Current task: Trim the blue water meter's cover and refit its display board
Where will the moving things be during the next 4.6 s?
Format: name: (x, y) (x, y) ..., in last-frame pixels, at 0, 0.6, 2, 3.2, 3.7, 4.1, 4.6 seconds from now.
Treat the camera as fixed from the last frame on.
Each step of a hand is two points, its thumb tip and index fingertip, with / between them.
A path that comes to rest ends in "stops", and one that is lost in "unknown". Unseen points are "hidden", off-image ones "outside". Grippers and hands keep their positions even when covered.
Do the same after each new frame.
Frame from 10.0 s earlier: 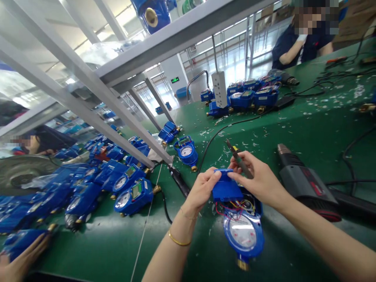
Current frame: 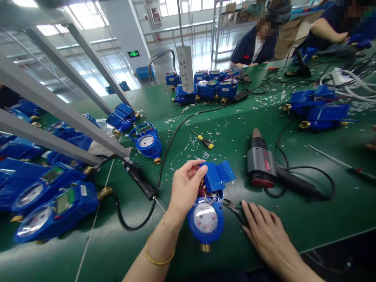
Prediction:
blue plastic meter cover: (217, 175) (227, 181) (226, 185) (223, 182) (212, 176) (214, 175) (212, 180)
dark-handled cutting pliers: (241, 213) (245, 194) (224, 206) (236, 200) (199, 191) (200, 198) (194, 214)
left hand: (208, 167)/(207, 163) (219, 167)/(221, 169) (217, 170)/(222, 170) (215, 171)/(217, 170) (193, 167)/(201, 167) (221, 179)/(213, 182) (222, 180)/(214, 189)
right hand: (247, 222)/(242, 203) (309, 188)/(269, 176) (294, 187)/(256, 174) (275, 189)/(276, 165) (218, 181)/(227, 168) (218, 180)/(224, 172) (217, 185)/(221, 181)

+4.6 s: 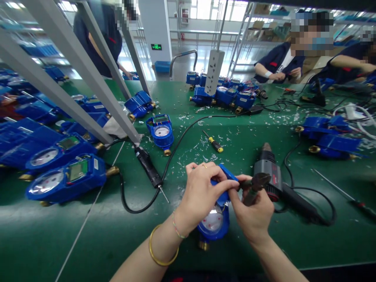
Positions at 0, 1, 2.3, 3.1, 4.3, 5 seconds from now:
blue plastic meter cover: (227, 179) (226, 174) (227, 183) (230, 185) (220, 188) (218, 186)
dark-handled cutting pliers: (254, 188) (245, 187) (242, 179) (241, 178) (245, 173) (241, 168)
left hand: (238, 180)/(228, 187) (229, 184)/(230, 189) (223, 186)/(223, 192) (227, 181)/(224, 185) (218, 179)/(217, 182) (219, 174)/(214, 170)
right hand: (231, 184)/(234, 181) (230, 186)/(234, 184) (225, 186)/(230, 183) (224, 185)/(231, 182) (225, 180)/(232, 179) (225, 178)/(230, 177)

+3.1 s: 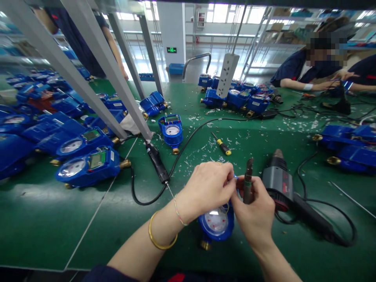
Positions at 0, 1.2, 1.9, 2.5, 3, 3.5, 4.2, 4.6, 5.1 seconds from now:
blue plastic meter cover: (236, 186) (226, 188) (224, 186) (221, 186) (222, 189) (224, 188) (225, 185) (224, 185) (223, 180)
dark-handled cutting pliers: (248, 180) (253, 175) (249, 171) (244, 170) (245, 170) (246, 168) (255, 180) (250, 179) (270, 169)
left hand: (234, 182)/(230, 185) (225, 179)/(224, 181) (226, 174)/(221, 170) (221, 163)/(219, 164) (228, 173)/(227, 174) (228, 170)/(220, 167) (226, 174)/(221, 176) (225, 174)/(219, 175) (221, 170)/(214, 174)
right hand: (231, 185)/(237, 183) (232, 180)/(239, 180) (231, 179)/(237, 179) (228, 180)/(233, 178) (229, 181)/(232, 177) (230, 179)/(233, 175) (275, 185)/(257, 162) (272, 187)/(251, 162) (279, 176)/(274, 154)

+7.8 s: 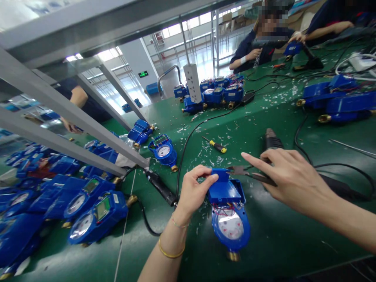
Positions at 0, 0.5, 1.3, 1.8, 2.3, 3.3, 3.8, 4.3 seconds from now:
blue plastic meter cover: (222, 186) (219, 185) (216, 182) (218, 183) (219, 184) (213, 181) stops
dark-handled cutting pliers: (251, 172) (254, 169) (249, 173) (246, 175) (245, 176) (262, 173) (241, 173) (258, 172)
left hand: (218, 176)/(215, 180) (215, 175)/(212, 179) (215, 173)/(209, 178) (217, 173)/(211, 178) (216, 174)/(211, 179) (210, 173)/(207, 172) stops
right hand: (258, 170)/(245, 153) (257, 172)/(250, 153) (253, 170)/(243, 154) (256, 173)/(238, 158) (258, 173)/(237, 161) (263, 176)/(256, 157) (255, 167)/(236, 160) (261, 170)/(251, 158)

